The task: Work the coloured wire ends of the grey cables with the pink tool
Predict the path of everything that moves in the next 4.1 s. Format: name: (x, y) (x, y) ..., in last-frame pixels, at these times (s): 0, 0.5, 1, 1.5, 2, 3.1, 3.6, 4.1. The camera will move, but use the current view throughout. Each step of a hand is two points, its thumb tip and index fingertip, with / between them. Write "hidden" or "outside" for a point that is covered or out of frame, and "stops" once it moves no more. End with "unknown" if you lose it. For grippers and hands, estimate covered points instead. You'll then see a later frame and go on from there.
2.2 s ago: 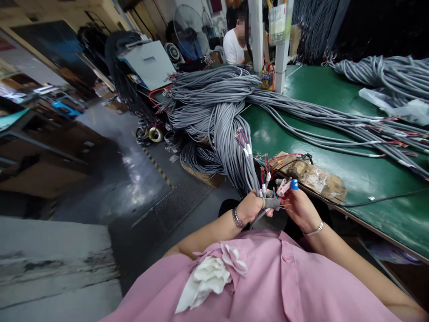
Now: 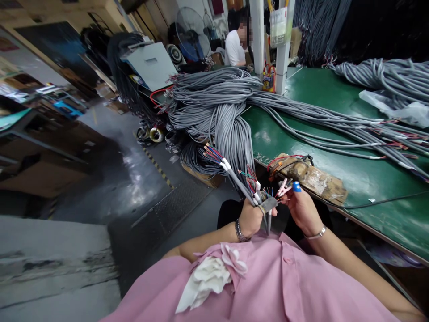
left hand: (273, 198)/(274, 211) (277, 200)/(276, 213) (270, 198)/(270, 207) (273, 198)/(274, 210) (273, 204)/(271, 215) (273, 208)/(273, 217) (268, 198)/(271, 208) (279, 202)/(280, 211)
right hand: (295, 184)/(284, 190) (293, 180)/(283, 185) (291, 185)/(284, 188) (292, 182)/(285, 185) (293, 192)/(279, 199) (274, 205)/(276, 208) (295, 188)/(284, 194) (292, 184)/(283, 187)

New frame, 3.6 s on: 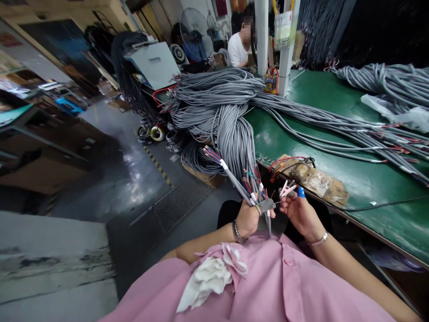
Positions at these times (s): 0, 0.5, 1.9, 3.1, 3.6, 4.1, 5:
bunch of grey cables with coloured wire ends: (245, 193) (255, 191) (251, 197) (240, 188) (243, 187) (241, 193) (258, 197)
left hand: (270, 199)/(273, 209) (281, 202)/(281, 212) (273, 207)/(272, 214) (263, 196)/(265, 184) (261, 216)/(262, 199) (265, 207)/(266, 196) (275, 220)/(270, 221)
right hand: (297, 189)/(286, 194) (294, 185)/(285, 188) (299, 190)/(287, 194) (260, 219)/(259, 212) (263, 216)/(263, 212) (261, 220)/(260, 223) (273, 210)/(272, 208)

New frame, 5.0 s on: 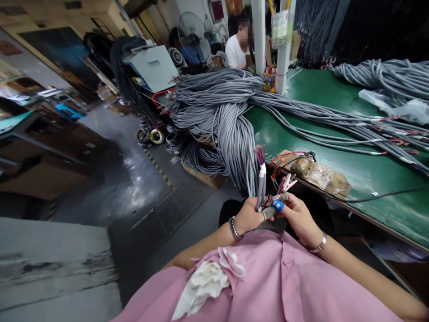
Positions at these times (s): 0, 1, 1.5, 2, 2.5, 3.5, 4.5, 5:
bunch of grey cables with coloured wire ends: (261, 191) (252, 187) (260, 188) (251, 185) (255, 185) (254, 184) (261, 180) (257, 180)
left hand: (279, 213)/(273, 215) (273, 201)/(270, 209) (279, 209)/(272, 212) (271, 198)/(270, 209) (275, 204)/(269, 212) (274, 202)/(269, 215) (285, 196)/(278, 209) (281, 193)/(279, 207)
right hand: (276, 203)/(275, 202) (273, 200)/(274, 198) (275, 199)/(275, 202) (275, 198)/(276, 201) (277, 200)/(274, 198) (285, 193)/(288, 198) (300, 176)/(286, 181) (299, 177)/(287, 182)

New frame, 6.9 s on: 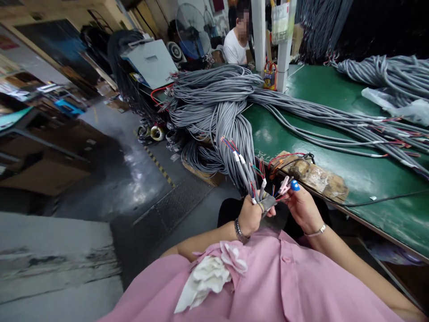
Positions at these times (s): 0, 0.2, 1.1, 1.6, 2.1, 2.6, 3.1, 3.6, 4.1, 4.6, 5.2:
bunch of grey cables with coloured wire ends: (249, 185) (251, 185) (250, 188) (252, 188) (253, 194) (252, 191) (250, 193) (243, 188) (249, 191) (245, 189) (249, 189)
left hand: (275, 197)/(274, 207) (275, 197)/(273, 206) (273, 196)/(273, 205) (274, 199)/(272, 210) (276, 210)/(271, 217) (273, 205)/(272, 216) (271, 209)/(270, 220) (266, 201)/(267, 210) (273, 207)/(270, 214) (267, 201)/(267, 212) (272, 205)/(268, 217)
right hand: (293, 183)/(287, 187) (295, 182)/(286, 188) (293, 182)/(284, 183) (293, 181)/(284, 182) (279, 202)/(278, 205) (278, 209)/(276, 206) (271, 204)/(272, 208) (274, 204)/(274, 206) (273, 204)/(272, 207) (273, 203)/(274, 207) (272, 204)/(271, 205)

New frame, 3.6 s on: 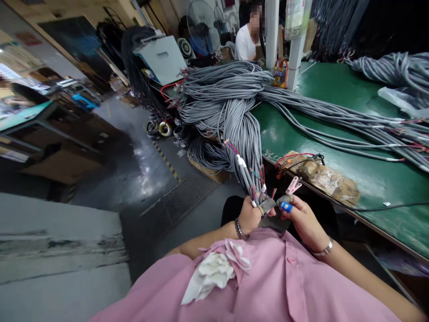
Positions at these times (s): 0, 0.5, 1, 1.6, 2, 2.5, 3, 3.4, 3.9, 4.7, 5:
bunch of grey cables with coloured wire ends: (250, 186) (256, 189) (252, 187) (256, 188) (254, 187) (263, 189) (261, 183) (266, 181) (265, 183) (264, 183) (260, 185)
left hand: (274, 200)/(274, 210) (280, 207)/(276, 214) (274, 201)/(274, 212) (279, 205)/(275, 216) (277, 202)/(275, 213) (283, 211)/(276, 220) (281, 205)/(274, 216) (288, 198)/(282, 210) (287, 201)/(279, 216) (287, 198)/(282, 211) (283, 202)/(279, 214)
right hand: (281, 204)/(281, 206) (280, 204)/(279, 207) (280, 203)/(281, 207) (279, 204)/(278, 204) (281, 203)/(283, 207) (286, 202)/(285, 204) (308, 186)/(294, 192) (306, 181)/(291, 188) (309, 179)/(290, 185) (304, 180)/(291, 183) (305, 181)/(293, 184)

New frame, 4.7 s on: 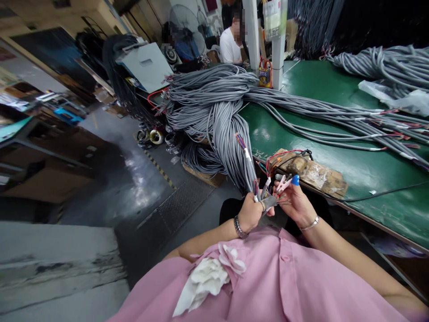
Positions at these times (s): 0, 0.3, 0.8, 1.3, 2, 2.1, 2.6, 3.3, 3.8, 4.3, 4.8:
bunch of grey cables with coloured wire ends: (254, 183) (250, 186) (251, 184) (249, 187) (250, 185) (251, 185) (245, 187) (249, 185) (245, 191) (267, 194) (252, 190)
left hand: (277, 196)/(273, 209) (273, 201)/(270, 213) (275, 195)/(273, 206) (272, 199)/(270, 210) (272, 195)/(273, 206) (273, 196)/(273, 208) (268, 195)/(268, 206) (271, 194)/(270, 205) (269, 200)/(267, 211) (278, 215)/(275, 216) (274, 207)/(272, 216)
right hand: (293, 176)/(281, 181) (294, 177)/(283, 181) (294, 178)/(282, 186) (298, 176)/(282, 182) (291, 177)/(281, 178) (291, 177)/(281, 179) (289, 181)/(281, 182) (291, 176)/(284, 179) (292, 187)/(277, 194) (275, 205)/(273, 203) (272, 201)/(272, 204)

